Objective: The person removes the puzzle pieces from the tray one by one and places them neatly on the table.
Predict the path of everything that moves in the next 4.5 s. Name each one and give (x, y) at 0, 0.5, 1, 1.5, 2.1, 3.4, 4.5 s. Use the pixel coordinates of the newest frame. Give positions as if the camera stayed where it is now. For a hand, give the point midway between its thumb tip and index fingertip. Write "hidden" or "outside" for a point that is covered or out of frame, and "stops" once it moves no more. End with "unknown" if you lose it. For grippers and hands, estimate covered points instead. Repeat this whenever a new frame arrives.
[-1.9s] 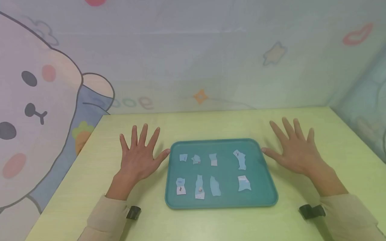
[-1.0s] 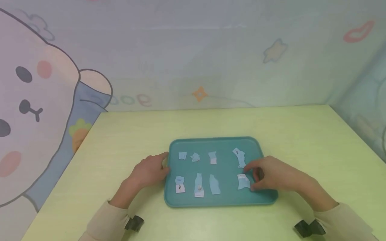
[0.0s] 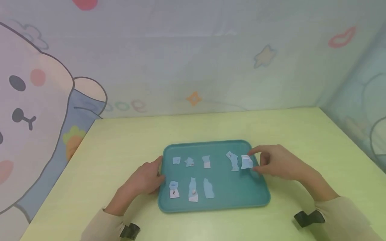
squarish light blue puzzle piece: (247, 162) (262, 151) (263, 146) stops
right hand: (246, 161) (259, 147) (259, 144) (260, 145) (261, 139) (209, 181) (207, 184)

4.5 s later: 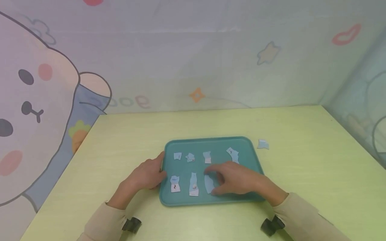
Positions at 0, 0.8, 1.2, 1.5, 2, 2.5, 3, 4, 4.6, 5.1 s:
tapered plain blue puzzle piece: (209, 184) (216, 170) (220, 167) (222, 165) (229, 158) (235, 155) (239, 152) (248, 148) (254, 145) (262, 142)
right hand: (207, 179) (213, 167) (216, 163) (218, 161) (225, 156) (230, 153) (235, 150) (242, 146) (248, 144) (255, 141)

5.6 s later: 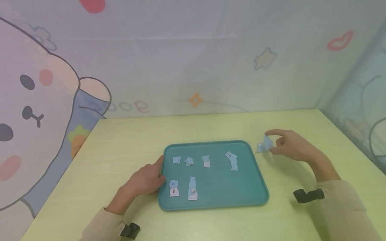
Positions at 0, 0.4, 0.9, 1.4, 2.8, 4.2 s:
tapered plain blue puzzle piece: (268, 143) (274, 141) (277, 142) (276, 145) stops
right hand: (261, 141) (267, 139) (269, 140) (268, 143) (260, 126) (207, 162)

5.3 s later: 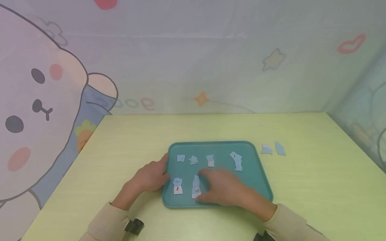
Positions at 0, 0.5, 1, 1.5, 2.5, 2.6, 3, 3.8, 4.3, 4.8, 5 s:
long blue and white puzzle piece: (196, 187) (196, 187) (196, 187) (200, 180) (212, 168) (213, 167) (217, 165) (229, 158) (234, 154) (239, 151) (240, 150)
right hand: (197, 182) (197, 182) (197, 181) (200, 175) (210, 165) (212, 164) (215, 162) (227, 156) (232, 152) (237, 149) (238, 149)

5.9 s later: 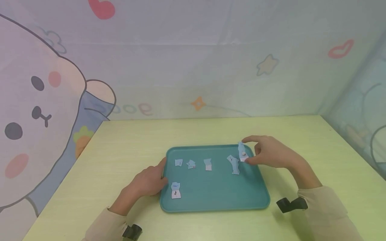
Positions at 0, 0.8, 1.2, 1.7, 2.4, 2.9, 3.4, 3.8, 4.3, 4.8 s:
long blue and white puzzle piece: (242, 152) (248, 149) (251, 147) (256, 144) (267, 140) (274, 140) (281, 140) (283, 141) (287, 142) (291, 144)
right hand: (240, 150) (244, 147) (248, 146) (252, 143) (263, 140) (268, 139) (275, 139) (277, 140) (281, 141) (284, 143)

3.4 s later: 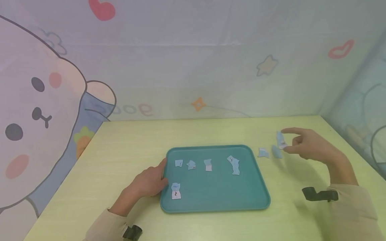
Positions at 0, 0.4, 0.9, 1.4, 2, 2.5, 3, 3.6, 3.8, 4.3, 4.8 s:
long blue and white puzzle piece: (281, 140) (283, 141) (287, 142) (291, 145) (292, 150) stops
blue and white puzzle piece with dark red mark: (176, 191) (176, 191) (176, 191) (176, 191) (176, 191) (176, 191) (176, 191) (176, 191) (176, 191) (176, 191) (184, 177)
right hand: (275, 139) (277, 140) (281, 141) (284, 144) (284, 148) (284, 149) (284, 149) (215, 162) (194, 175) (178, 186) (186, 174)

